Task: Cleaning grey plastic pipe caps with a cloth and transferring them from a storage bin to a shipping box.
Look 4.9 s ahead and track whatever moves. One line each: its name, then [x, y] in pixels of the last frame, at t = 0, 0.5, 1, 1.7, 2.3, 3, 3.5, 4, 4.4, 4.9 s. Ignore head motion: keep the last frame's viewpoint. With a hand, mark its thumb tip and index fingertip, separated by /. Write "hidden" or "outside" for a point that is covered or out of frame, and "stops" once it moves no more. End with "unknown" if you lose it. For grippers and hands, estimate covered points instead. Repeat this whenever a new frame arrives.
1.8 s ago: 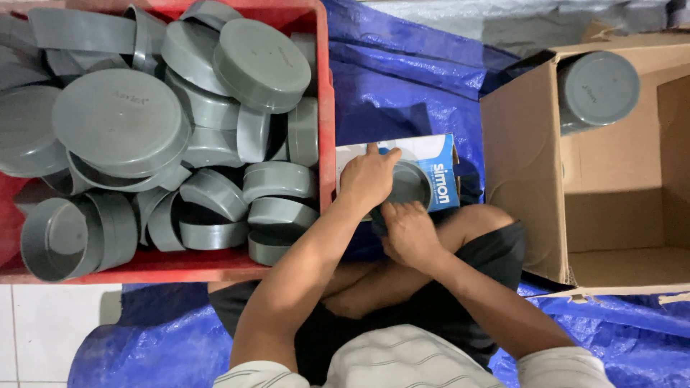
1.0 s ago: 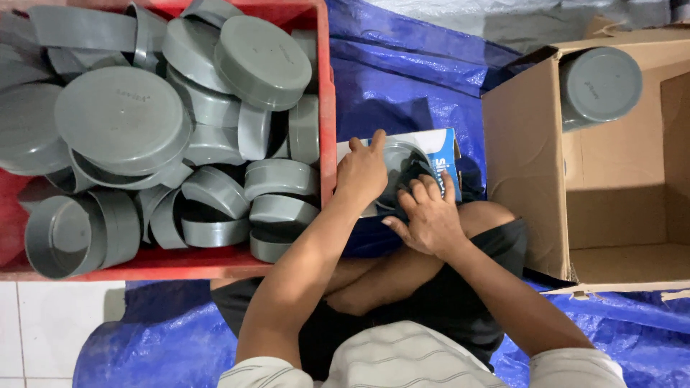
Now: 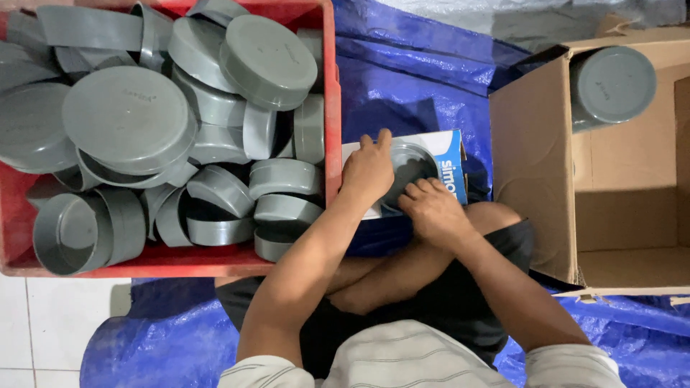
dark teal cloth: [414, 179] [448, 179] [419, 170] [410, 166] [407, 167] [411, 167] [443, 183] [441, 164] [440, 170] [411, 157]
left hand: [380, 160]/[384, 139] [392, 158]/[390, 145] [391, 160]/[395, 149] [387, 161]/[395, 148] [385, 163]/[398, 150] [385, 168]/[397, 147] [383, 164]/[394, 139] [381, 165]/[380, 141] [386, 153]/[379, 146] [383, 159]/[379, 147]
right hand: [409, 207]/[404, 204] [440, 182]/[448, 166] [391, 204]/[413, 177] [370, 214]/[386, 177] [373, 227]/[382, 191] [369, 214]/[383, 183] [420, 194]/[444, 185] [424, 170]/[445, 149] [432, 176]/[439, 147] [422, 173]/[414, 140]

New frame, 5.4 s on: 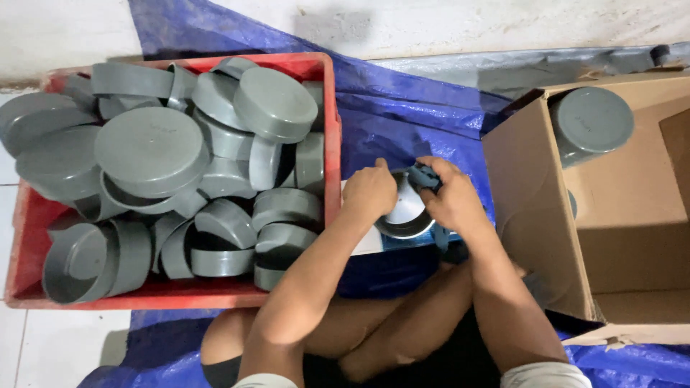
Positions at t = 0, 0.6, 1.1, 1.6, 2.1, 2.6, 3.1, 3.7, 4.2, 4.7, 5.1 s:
grey plastic pipe cap: [404, 204] [411, 192] [421, 153] [415, 178] [414, 175] [418, 192] [404, 203] [398, 208] stops
dark teal cloth: [426, 179] [444, 175] [470, 171] [426, 182] [439, 174] [441, 188] [415, 182] [407, 184] [397, 216] [399, 222] [403, 210]
left hand: [382, 184]/[377, 172] [385, 182]/[383, 169] [386, 155]/[392, 125] [411, 188]/[419, 154] [413, 205]/[407, 167] [415, 225]/[401, 169] [382, 226]/[400, 166] [383, 204]/[394, 166] [407, 166]/[400, 183] [416, 170]/[396, 185] [422, 167]/[401, 180]
right hand: [420, 191]/[418, 158] [435, 184]/[439, 154] [449, 172]/[475, 143] [426, 187]/[423, 165] [434, 181]/[436, 149] [442, 164]/[433, 159] [410, 193]/[416, 163] [400, 213]/[389, 185] [395, 228]/[373, 215] [394, 223]/[381, 212] [403, 219]/[395, 200]

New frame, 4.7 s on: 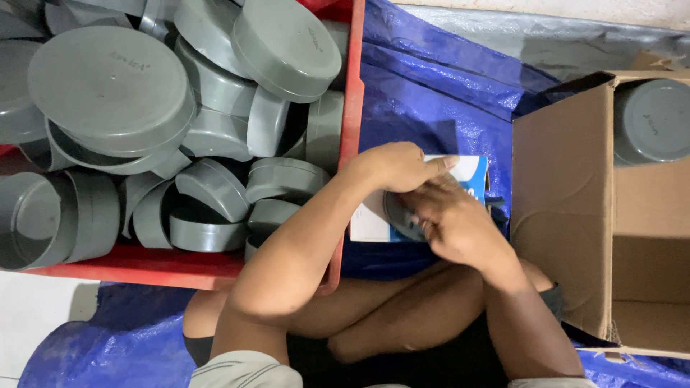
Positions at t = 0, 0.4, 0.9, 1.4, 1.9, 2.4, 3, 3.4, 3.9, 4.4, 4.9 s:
dark teal cloth: [419, 218] [425, 203] [426, 208] [414, 214] [419, 215] [421, 213] [419, 212] [418, 222] [418, 222] [404, 216] [406, 225]
left hand: [457, 162]/[421, 172] [468, 162]/[428, 168] [471, 162]/[434, 178] [472, 167]/[432, 176] [472, 167]/[429, 170] [467, 170]/[433, 169] [467, 172]/[428, 174] [465, 172]/[425, 170] [460, 175]/[421, 167] stops
right hand: [413, 218]/[400, 203] [424, 213]/[417, 190] [419, 216]/[418, 189] [415, 221]/[406, 200] [414, 221]/[409, 200] [416, 221]/[411, 204] [409, 238]/[401, 218] [417, 222]/[409, 205] [422, 223]/[409, 216] [401, 227]/[395, 208] [392, 261]/[394, 216]

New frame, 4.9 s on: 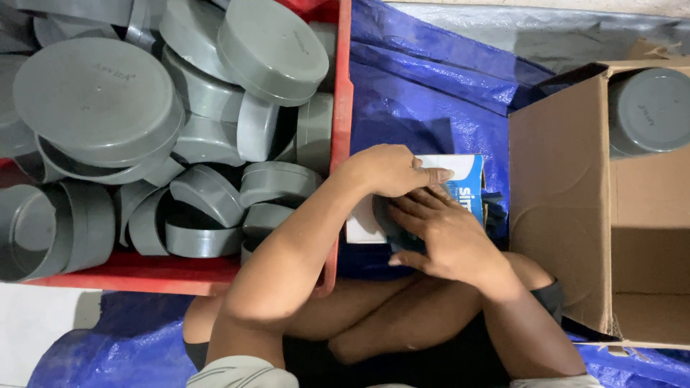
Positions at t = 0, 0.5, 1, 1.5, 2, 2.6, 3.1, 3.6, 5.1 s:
dark teal cloth: [399, 224] [404, 232] [402, 230] [406, 231] [406, 226] [418, 226] [418, 230] [435, 228] [428, 192]
left hand: [452, 176]/[418, 169] [452, 172]/[413, 169] [451, 170]/[416, 167] [453, 167]/[417, 167] [451, 167]/[416, 165] [451, 167]/[416, 164] [456, 169]/[418, 171] [453, 167]/[414, 170] [399, 178]/[407, 166]
right hand: [386, 260]/[387, 215] [387, 268]/[391, 218] [392, 262]/[399, 222] [396, 265]/[401, 222] [405, 231]/[414, 198] [431, 204]/[423, 191] [419, 208]/[400, 200] [440, 204]/[413, 201] [435, 218]/[420, 177]

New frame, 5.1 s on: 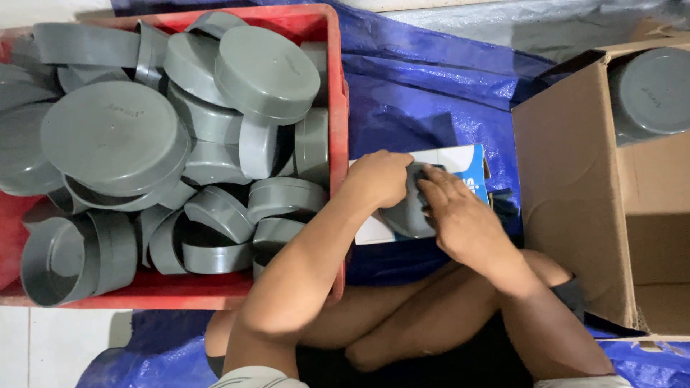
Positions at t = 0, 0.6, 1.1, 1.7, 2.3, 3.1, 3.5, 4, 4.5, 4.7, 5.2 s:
grey plastic pipe cap: [412, 200] [417, 198] [419, 197] [425, 194] [416, 186] [426, 173] [489, 168] [672, 179] outside outside [623, 189]
dark teal cloth: [428, 194] [418, 212] [447, 182] [445, 182] [437, 176] hidden hidden [462, 179] stops
left hand: [399, 182]/[407, 169] [398, 177]/[404, 175] [425, 246]/[431, 146] [413, 242]/[422, 151] [408, 224]/[422, 139] [433, 229]/[418, 125] [474, 230]/[484, 112] [619, 227]/[686, 149] [686, 238]/outside [678, 245]/outside [626, 201]/[638, 168]
right hand: [438, 218]/[419, 179] [417, 240]/[402, 225] [444, 182]/[440, 157] [452, 188]/[442, 167] [439, 190]/[431, 164] [431, 226]/[440, 147] [479, 234]/[510, 136] [633, 237]/outside outside [677, 249]/outside [613, 230]/[619, 198]

